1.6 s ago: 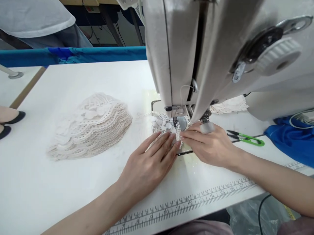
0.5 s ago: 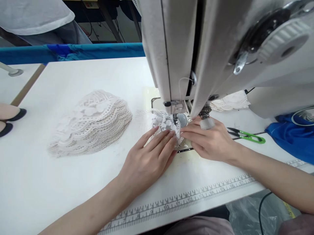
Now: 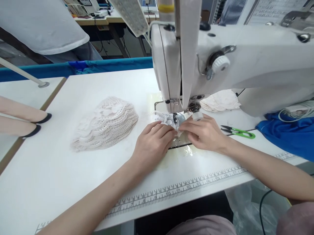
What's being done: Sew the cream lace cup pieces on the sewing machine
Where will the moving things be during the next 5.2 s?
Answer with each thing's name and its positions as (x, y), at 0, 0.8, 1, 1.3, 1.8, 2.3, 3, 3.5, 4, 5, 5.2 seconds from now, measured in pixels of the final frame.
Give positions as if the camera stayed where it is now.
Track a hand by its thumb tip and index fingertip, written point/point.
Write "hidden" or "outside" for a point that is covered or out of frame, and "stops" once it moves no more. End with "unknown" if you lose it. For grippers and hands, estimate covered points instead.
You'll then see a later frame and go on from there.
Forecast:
cream lace cup piece: (169, 121) (165, 149) (166, 150) (167, 150) (165, 145) (165, 144) (166, 142) (161, 169) (153, 182) (157, 170) (157, 171)
green thread snips: (239, 133) (239, 133) (239, 133) (239, 133) (239, 133) (239, 133) (239, 133) (229, 130) (222, 129) (192, 135) (192, 135)
left hand: (173, 137)/(177, 135) (171, 141)/(170, 138) (174, 144)/(173, 138) (174, 143)/(171, 139) (169, 136)/(162, 137) (168, 136)/(161, 136) (164, 132)/(166, 133) (165, 149)/(160, 154) (176, 155)/(175, 162) (173, 140)/(174, 149) (172, 139)/(174, 149)
right hand: (191, 132)/(179, 130) (180, 140)/(180, 138) (181, 138)/(179, 136) (181, 136)/(180, 136) (182, 133)/(184, 135) (181, 132)/(184, 135) (181, 138)/(179, 139) (232, 131)/(225, 124) (232, 143)/(219, 132) (186, 143)/(177, 130) (186, 142)/(178, 130)

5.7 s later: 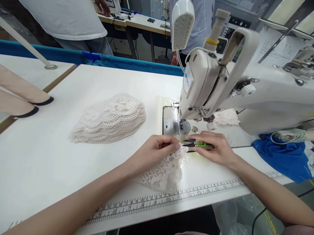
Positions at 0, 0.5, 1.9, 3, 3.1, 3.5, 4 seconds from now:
cream lace cup piece: (165, 173) (165, 173) (164, 173) (165, 174) (167, 175) (169, 176) (168, 182)
green thread snips: (197, 144) (197, 145) (196, 147) (206, 149) (203, 155) (205, 149) (203, 162)
left hand: (184, 146)/(182, 153) (183, 149)/(181, 155) (182, 148)/(180, 155) (185, 147)/(183, 155) (187, 147)/(185, 155) (189, 149)/(188, 155) (194, 159)/(190, 165)
right hand: (193, 149)/(187, 137) (194, 149)/(187, 138) (194, 151)/(187, 140) (192, 154)/(189, 143) (189, 157)/(186, 148) (191, 147)/(191, 147) (196, 149)/(195, 154)

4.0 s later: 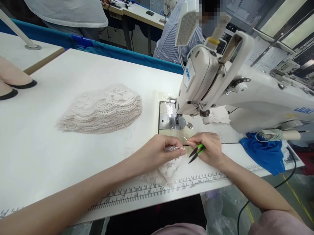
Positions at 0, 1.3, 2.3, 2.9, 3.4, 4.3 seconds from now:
cream lace cup piece: (163, 172) (158, 169) (155, 171) (155, 161) stops
green thread snips: (198, 151) (200, 143) (201, 158) (193, 138) (193, 141) (191, 142)
left hand: (189, 151)/(184, 157) (184, 149)/(180, 154) (183, 156)/(179, 158) (178, 142)/(177, 148) stops
right hand: (191, 142)/(189, 147) (185, 148)/(187, 149) (190, 151)/(188, 156) (187, 143)/(182, 137) (186, 147)/(183, 144) (185, 147)/(182, 146)

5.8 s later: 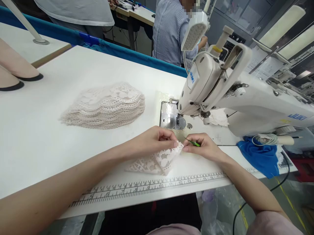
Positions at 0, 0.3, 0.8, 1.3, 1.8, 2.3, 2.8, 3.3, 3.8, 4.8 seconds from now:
cream lace cup piece: (159, 160) (159, 160) (154, 166) (157, 162) (157, 157) (163, 157) (168, 157) stops
green thread snips: (194, 143) (200, 139) (197, 154) (210, 141) (196, 132) (201, 135) (200, 137) (194, 139) stops
left hand: (180, 145)/(176, 151) (182, 146)/(175, 154) (182, 148)/(175, 157) (182, 142)/(179, 147) (181, 139)/(179, 139) (173, 139)/(174, 143) (172, 143)/(180, 148) (173, 140)/(177, 144) stops
right hand: (182, 151)/(183, 149) (187, 144)/(188, 146) (187, 149)/(186, 154) (199, 140)/(190, 140) (179, 138)/(182, 135) (182, 143)/(185, 142) (190, 142)/(188, 134) (185, 143)/(186, 135) stops

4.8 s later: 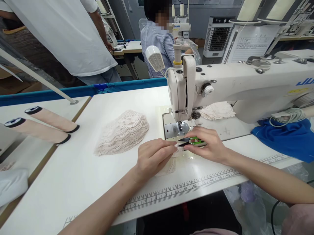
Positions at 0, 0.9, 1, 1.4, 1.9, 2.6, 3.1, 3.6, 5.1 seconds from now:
cream lace cup piece: (170, 164) (171, 166) (171, 167) (172, 164) (172, 169) (169, 176) (167, 178) (167, 177) hidden
green thread snips: (192, 142) (197, 144) (197, 144) (196, 136) (199, 143) (196, 153) (195, 150) (193, 150) hidden
left hand: (173, 148)/(176, 151) (178, 148)/(180, 153) (178, 148)/(179, 153) (179, 149)/(181, 151) (182, 150)/(185, 152) (186, 152)/(189, 157) (187, 158)/(186, 161) (185, 157)/(184, 160) unknown
right hand: (185, 148)/(184, 140) (182, 150)/(180, 146) (182, 150)/(180, 147) (182, 147)/(186, 145) (186, 144)/(191, 147) (192, 148)/(188, 156) (192, 148)/(173, 146) (186, 148)/(182, 152) unknown

